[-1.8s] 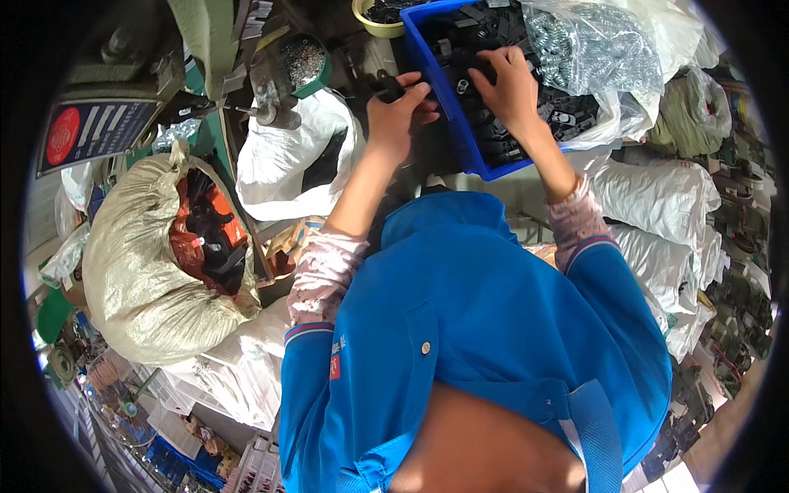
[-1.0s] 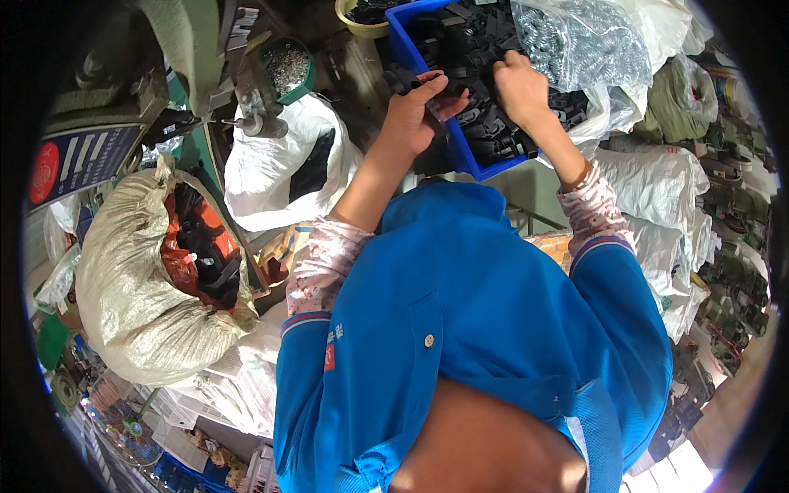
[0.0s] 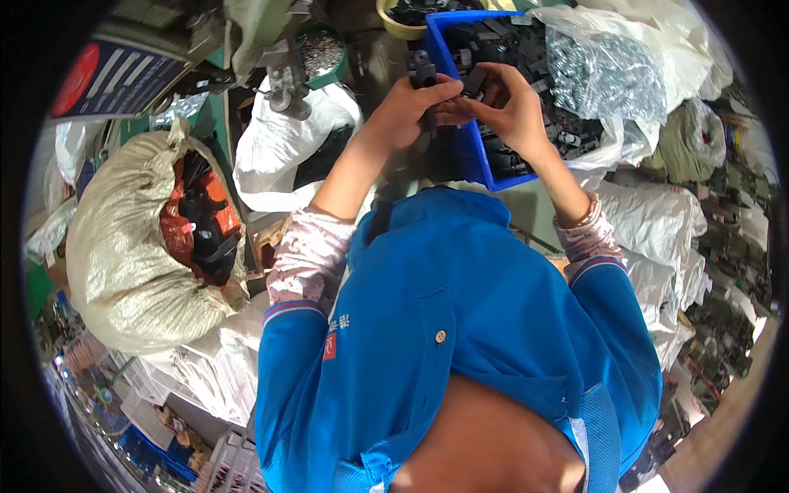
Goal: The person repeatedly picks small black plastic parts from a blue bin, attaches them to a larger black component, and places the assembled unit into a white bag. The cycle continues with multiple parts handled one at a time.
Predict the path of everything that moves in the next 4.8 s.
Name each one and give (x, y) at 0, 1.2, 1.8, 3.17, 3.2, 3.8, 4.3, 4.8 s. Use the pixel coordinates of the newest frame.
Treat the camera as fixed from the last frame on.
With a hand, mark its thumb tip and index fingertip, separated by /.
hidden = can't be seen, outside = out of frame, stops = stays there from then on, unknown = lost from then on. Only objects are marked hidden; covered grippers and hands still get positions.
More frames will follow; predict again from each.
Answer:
curved black plastic strap: (424, 81) (300, 176) (344, 171) (340, 123) (339, 123) (320, 119) (284, 133) (263, 104)
small black buckle loop: (477, 84) (332, 116) (338, 114) hidden hidden hidden hidden hidden
black strap end tab: hidden hidden hidden hidden hidden (352, 75) (316, 93) (295, 82)
left hand: (456, 88)/(457, 85) (308, 160)/(311, 161) (344, 165)/(342, 143) (354, 135)/(341, 152) (354, 135)/(341, 152) (331, 130)/(314, 146) (296, 141)/(279, 148) (264, 121)/(254, 105)
right hand: (463, 105)/(478, 69) (345, 102)/(336, 102) (346, 97)/(335, 97) outside outside (369, 67)/(352, 59) (316, 106)/(304, 92) (289, 96)/(280, 81)

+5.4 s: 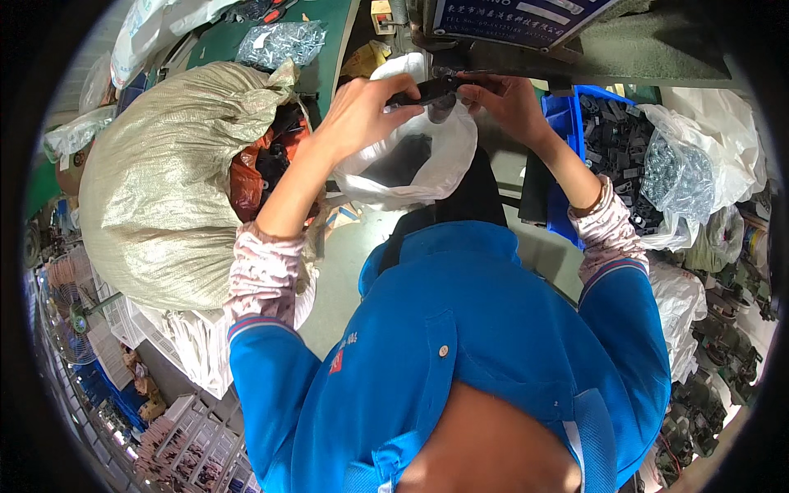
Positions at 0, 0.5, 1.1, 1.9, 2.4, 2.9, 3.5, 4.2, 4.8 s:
curved black plastic strap: (427, 90) (420, 92) (365, 157) hidden hidden hidden hidden hidden hidden
black strap end tab: (467, 81) (463, 85) (396, 140) hidden hidden hidden hidden hidden hidden
curved black plastic strap: hidden hidden hidden (371, 170) (499, 148) (578, 158) (556, 137) (515, 135) (394, 159)
small metal ring: hidden hidden hidden hidden hidden (597, 173) (582, 155) (544, 141) (431, 148)
small black buckle loop: hidden hidden hidden hidden hidden hidden hidden (556, 142) (446, 139)
left hand: (419, 107)/(414, 87) (415, 104)/(410, 92) (343, 173)/(333, 155) (400, 163)/(387, 154) (527, 158)/(521, 154) (595, 177)/(594, 166) (577, 154)/(579, 149) (543, 144)/(539, 135) (431, 150)/(426, 146)
right hand: (463, 89)/(457, 78) (466, 71)/(461, 58) (473, 54)/(472, 36) (424, 76)/(418, 78) (579, 161)/(579, 150) (601, 173)/(597, 168) (615, 155)/(622, 145) (567, 153)/(558, 130) (466, 136)/(449, 125)

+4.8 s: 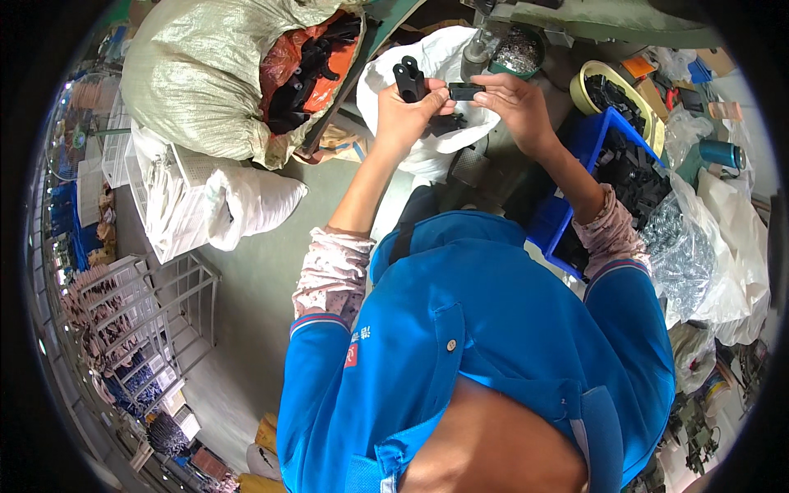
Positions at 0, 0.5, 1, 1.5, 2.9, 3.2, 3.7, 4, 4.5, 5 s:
curved black plastic strap: (411, 84) (458, 124) (488, 141) (496, 129) (487, 86) (472, 72) (466, 53) (474, 43) stops
small metal ring: (448, 91) (500, 93) (505, 118) hidden hidden hidden hidden hidden hidden hidden
small black buckle loop: (465, 91) (513, 89) (515, 106) (508, 118) hidden hidden hidden hidden hidden hidden
black strap end tab: hidden hidden hidden hidden (528, 87) (513, 77) (501, 61) (506, 54) (511, 58) (505, 54)
left hand: (446, 91)/(444, 87) (465, 104)/(471, 105) (497, 137)/(507, 118) (503, 130)/(499, 117) (487, 103)/(467, 98) (466, 90)/(448, 82) (452, 64)/(455, 49) (462, 52)/(475, 30) (458, 56)/(455, 39) (457, 54)/(450, 40)
right hand: (484, 95)/(474, 82) (532, 83)/(521, 79) (529, 97)/(521, 91) (519, 115)/(511, 111) (543, 95)/(535, 78) (518, 85)/(511, 71) (495, 67)/(493, 51) (500, 61)/(501, 50) (502, 63)/(503, 55) (528, 67)/(523, 55)

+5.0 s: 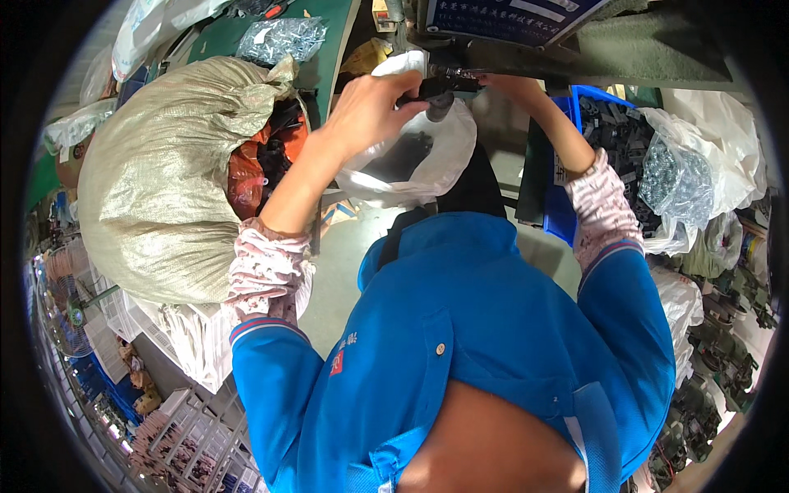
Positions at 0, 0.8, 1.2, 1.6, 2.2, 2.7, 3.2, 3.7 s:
left hand: (418, 105)/(404, 93) (415, 109)/(404, 94) (389, 183)/(386, 167) (327, 215)/(326, 209) (276, 155)/(274, 139) (281, 191)/(271, 164) stops
right hand: (478, 75)/(466, 63) (469, 56)/(468, 40) (463, 68)/(455, 68) (448, 73)/(444, 73) (461, 121)/(455, 117) (321, 49)/(323, 40) (325, 41)/(328, 33) (293, 55)/(302, 25)

